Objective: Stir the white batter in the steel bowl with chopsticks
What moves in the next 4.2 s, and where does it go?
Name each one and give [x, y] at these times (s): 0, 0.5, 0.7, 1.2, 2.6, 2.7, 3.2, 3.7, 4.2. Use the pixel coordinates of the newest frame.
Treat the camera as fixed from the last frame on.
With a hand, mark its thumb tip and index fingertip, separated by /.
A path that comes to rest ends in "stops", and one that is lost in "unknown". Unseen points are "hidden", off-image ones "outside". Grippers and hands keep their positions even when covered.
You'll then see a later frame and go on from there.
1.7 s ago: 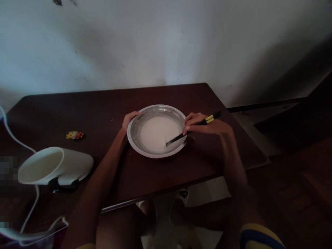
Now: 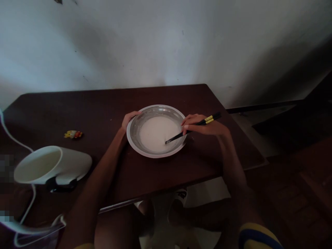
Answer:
black chopsticks with gold bands: [192, 129] [197, 121] [177, 133] [187, 128] [184, 124] [197, 121] [193, 121] [186, 123] [179, 126]
right hand: [182, 129]/[182, 137] [185, 113]/[185, 126] [170, 131]/[168, 138] [177, 123]/[176, 134] [177, 122]/[174, 128] [185, 116]/[184, 126] [182, 116]/[181, 125] unknown

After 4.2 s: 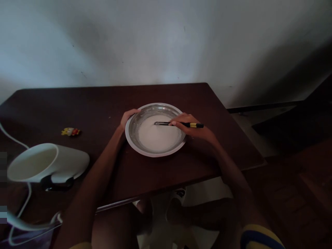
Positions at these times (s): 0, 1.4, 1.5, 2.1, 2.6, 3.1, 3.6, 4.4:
black chopsticks with gold bands: [179, 124] [189, 119] [196, 117] [199, 118] [190, 120] [184, 122] [187, 122] [198, 126]
right hand: [172, 124]/[169, 129] [180, 114]/[178, 123] [186, 110]/[184, 121] [187, 111]/[185, 122] [183, 114]/[180, 123] [176, 120]/[173, 125] [177, 121]/[175, 126] [183, 125]/[185, 133]

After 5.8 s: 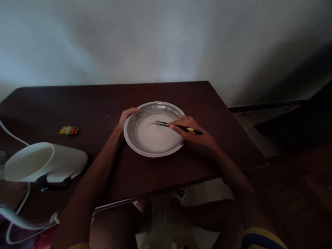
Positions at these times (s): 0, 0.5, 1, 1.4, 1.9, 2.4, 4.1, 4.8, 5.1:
black chopsticks with gold bands: [178, 127] [179, 129] [178, 130] [198, 127] [203, 123] [199, 123] [185, 133] [183, 125] [175, 135]
right hand: [171, 127]/[169, 131] [170, 126]/[169, 134] [172, 126]/[171, 132] [185, 126]/[195, 135] [189, 123]/[196, 130] [188, 122]/[194, 128] [177, 131]/[178, 135] [176, 124]/[175, 127] [170, 134]/[169, 136]

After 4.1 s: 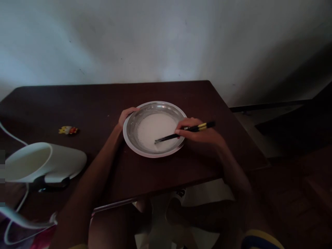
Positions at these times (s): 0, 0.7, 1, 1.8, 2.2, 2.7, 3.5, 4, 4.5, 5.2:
black chopsticks with gold bands: [185, 133] [183, 125] [174, 135] [194, 130] [197, 124] [199, 127] [199, 124] [197, 130] [184, 135] [198, 124]
right hand: [177, 131]/[178, 135] [176, 124]/[175, 127] [170, 134]/[169, 136] [181, 130]/[182, 135] [185, 124]/[185, 129] [183, 129]/[186, 133] [185, 124]/[183, 128] [183, 131]/[182, 135] [177, 136]/[174, 137] [186, 124]/[183, 127]

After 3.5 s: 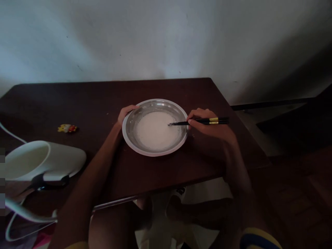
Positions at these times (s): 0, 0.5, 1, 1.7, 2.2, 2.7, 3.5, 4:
black chopsticks with gold bands: [199, 122] [197, 128] [184, 133] [198, 123] [196, 125] [191, 128] [193, 126] [183, 132]
right hand: [185, 122]/[183, 126] [183, 130]/[182, 134] [176, 134]/[174, 136] [186, 123]/[183, 126] [183, 126]/[182, 129] [180, 129]/[178, 132] [179, 126]/[178, 131] [174, 132]/[171, 133]

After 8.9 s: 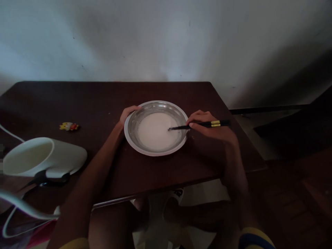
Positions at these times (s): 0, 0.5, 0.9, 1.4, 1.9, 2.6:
black chopsticks with gold bands: [199, 126] [180, 132] [183, 128] [198, 124] [187, 129] [195, 121]
right hand: [182, 126]/[179, 128] [177, 131]/[173, 131] [178, 127]/[175, 129] [183, 123]/[182, 128] [177, 130]/[183, 131] [183, 120]/[190, 123]

